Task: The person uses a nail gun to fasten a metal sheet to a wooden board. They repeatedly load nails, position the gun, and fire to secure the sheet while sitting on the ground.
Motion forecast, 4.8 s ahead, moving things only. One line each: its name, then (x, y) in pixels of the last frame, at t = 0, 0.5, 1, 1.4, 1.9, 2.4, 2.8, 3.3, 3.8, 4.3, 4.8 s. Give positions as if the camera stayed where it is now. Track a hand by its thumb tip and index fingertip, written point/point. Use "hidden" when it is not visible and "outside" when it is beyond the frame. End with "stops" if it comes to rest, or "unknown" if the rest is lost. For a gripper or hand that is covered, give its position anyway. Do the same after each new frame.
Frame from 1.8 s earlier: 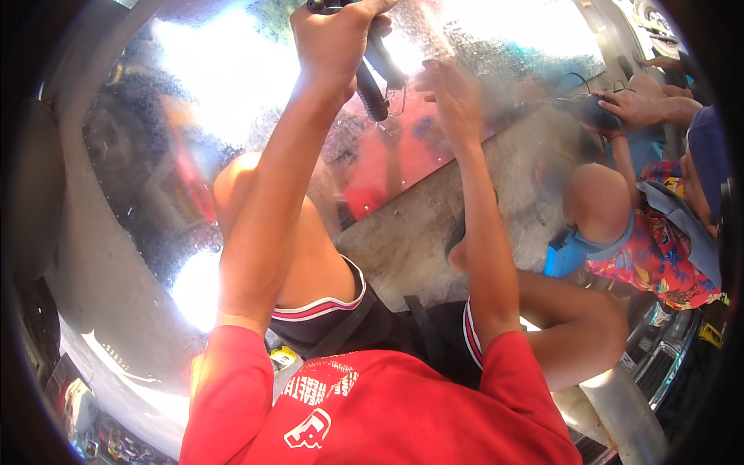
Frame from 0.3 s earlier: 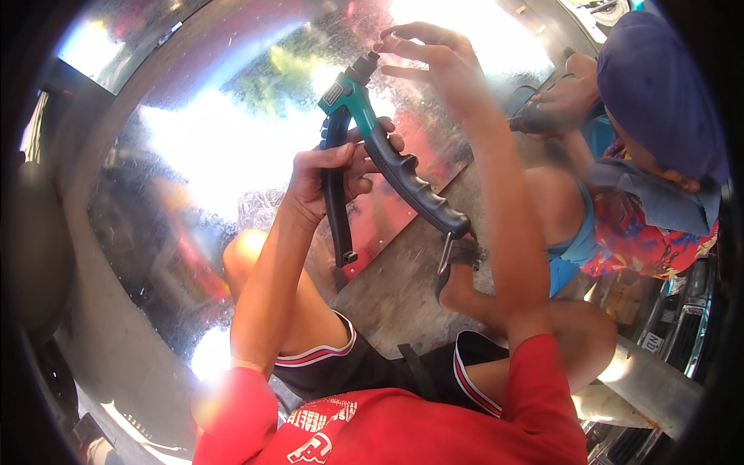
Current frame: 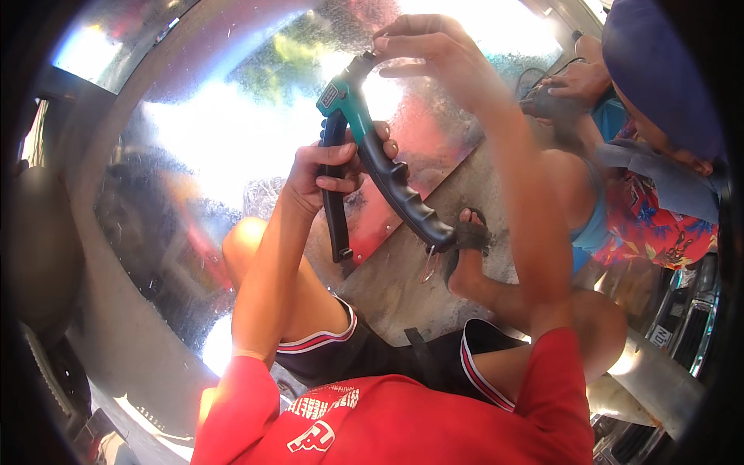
green and black hand rivet gun: (357, 130) (369, 142) (383, 132) (382, 143) (386, 164) (398, 159) (420, 203) (424, 199) (430, 202) (430, 201) (453, 200)
silver blind rivet: (375, 49) (400, 72) hidden hidden hidden (416, 105) (434, 180) (435, 175) hidden hidden hidden
left hand: (344, 149)/(376, 132) (372, 162)/(394, 157) (348, 163)/(415, 140) (377, 116)/(400, 149) (408, 181)/(424, 176) (417, 178)/(420, 168) (430, 208)/(434, 211) (429, 194)/(438, 202) (430, 178)/(437, 192) (431, 177)/(438, 191) (440, 184)/(441, 202)
right hand: (386, 45)/(375, 43) (408, 73)/(398, 71) (436, 65)/(429, 64) (429, 79)/(430, 81) (421, 96)/(424, 95) (438, 141)/(441, 135) (436, 218)/(438, 226) (442, 211)/(441, 220) (443, 211)/(431, 223) (445, 209)/(434, 217) (457, 208)/(438, 210)

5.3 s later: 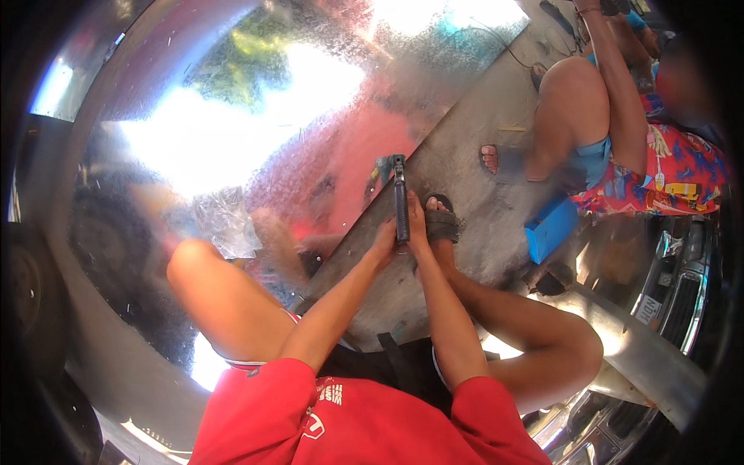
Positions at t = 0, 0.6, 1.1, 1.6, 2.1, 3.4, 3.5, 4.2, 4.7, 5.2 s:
green and black hand rivet gun: (400, 192) (418, 176) (422, 179) stops
left hand: (401, 210)/(412, 215) (418, 213)/(420, 224) (408, 199)/(428, 223) (413, 206)/(434, 220) (404, 208)/(428, 222) (399, 206)/(430, 212) (399, 210)/(428, 211) (398, 214)/(425, 210) (397, 213)/(432, 213) (392, 211)/(430, 216)
right hand: (408, 193)/(402, 191) (411, 182)/(420, 185) (422, 179)/(429, 190) (406, 188)/(418, 202) (409, 195)/(422, 206) (408, 189)/(422, 201) (407, 197)/(422, 208) (404, 194)/(417, 199) (406, 201)/(419, 205) (404, 194)/(422, 204)

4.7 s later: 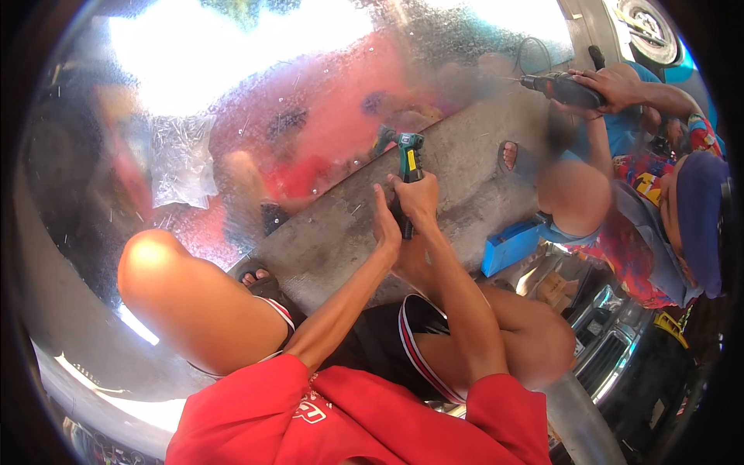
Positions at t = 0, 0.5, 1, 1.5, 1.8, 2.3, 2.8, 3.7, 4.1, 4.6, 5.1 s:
green and black hand rivet gun: (410, 166) (409, 168) (411, 163) (411, 167) (408, 171) (445, 153) (187, 93) (126, 107) (174, 72) (162, 67) (197, 52)
left hand: (370, 189)/(405, 199) (367, 186)/(402, 202) (367, 179)/(401, 203) (372, 187)/(399, 203) (370, 189)/(392, 200) (422, 168)/(439, 193) (188, 68)/(197, 62) (90, 86)/(116, 77) (134, 46)/(157, 47) (129, 51)/(151, 53) (171, 32)/(190, 36)
right hand: (385, 181)/(396, 189) (387, 176)/(402, 191) (392, 164)/(399, 180) (388, 173)/(397, 187) (385, 180)/(394, 194) (433, 162)/(431, 173) (304, 74)/(306, 65) (195, 147)/(198, 148) (270, 95)/(270, 95) (328, 99)/(328, 105) (366, 87)/(365, 89)

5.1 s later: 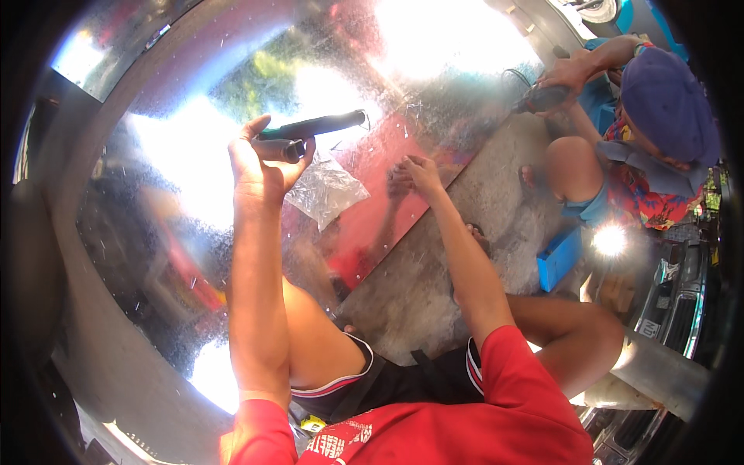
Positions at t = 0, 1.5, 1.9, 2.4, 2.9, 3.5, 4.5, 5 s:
green and black hand rivet gun: (285, 137) (354, 118) (381, 114) (382, 119) (376, 127) (356, 120) (300, 165) (301, 191)
left hand: (263, 120)/(275, 125) (381, 131)/(376, 126) (422, 141)/(409, 123) (445, 154)/(416, 124) (459, 173)/(421, 117) (429, 134)/(400, 137) (335, 161)/(323, 161) (296, 157)/(307, 171)
right hand: (402, 157)/(401, 160) (363, 207)/(381, 161) (377, 193)/(411, 136) (379, 196)/(411, 149) (387, 181)/(417, 133) (372, 184)/(402, 156) (333, 221)/(340, 176) (396, 140)/(401, 135)

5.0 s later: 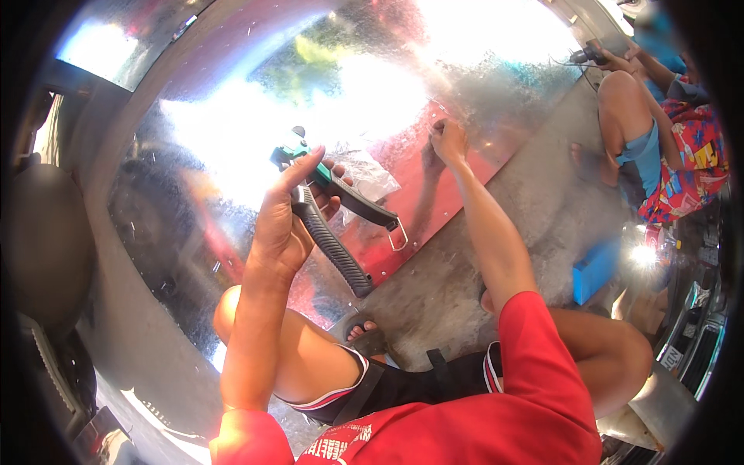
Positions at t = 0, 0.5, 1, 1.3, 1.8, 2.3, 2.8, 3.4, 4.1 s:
green and black hand rivet gun: (316, 184) (356, 154) (413, 146) (417, 146) (423, 160) (423, 179) (429, 180) (450, 208) (468, 120)
silver blind rivet: hidden (410, 133) (497, 99) (492, 91) (493, 100) (487, 122) (482, 125) hidden hidden
left hand: (310, 147)/(324, 162) (354, 115)/(370, 136) (394, 113)/(420, 160) (382, 108)/(421, 166) (399, 134)/(437, 186) (436, 177)/(443, 204) (420, 190)/(455, 205) (466, 227)/(485, 220) (488, 161)/(512, 117)
right hand: (432, 130)/(438, 126) (411, 145)/(410, 132) (515, 104)/(512, 100) (511, 93)/(512, 89) (506, 96)/(508, 93) (503, 121)/(504, 120) (493, 119)/(495, 122) (493, 136)/(496, 138) (626, 135)/(618, 52)

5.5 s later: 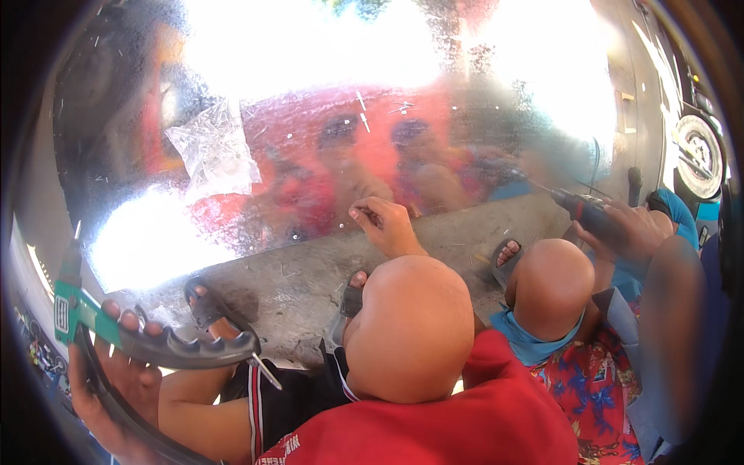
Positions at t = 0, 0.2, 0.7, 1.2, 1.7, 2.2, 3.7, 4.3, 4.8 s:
green and black hand rivet gun: (102, 329) (104, 332) (126, 313) (335, 243) (411, 260) (417, 249) stops
silver blind rivet: (78, 230) (75, 247) (100, 199) (350, 182) hidden hidden hidden hidden hidden
left hand: (75, 332)/(111, 297) (84, 335)/(104, 310) (123, 355)/(133, 276) (363, 257)/(353, 237) (406, 266)/(407, 260) (398, 265)/(427, 285) (385, 263)/(412, 281) (379, 266)/(408, 287) (390, 268)/(416, 291)
right hand: (353, 214)/(355, 209) (332, 253)/(337, 247) (330, 239)/(335, 232) (340, 312)/(341, 278) (421, 290)/(413, 283) (418, 267)/(411, 276) (398, 259)/(400, 270) (400, 256)/(403, 270) (400, 262)/(405, 268)

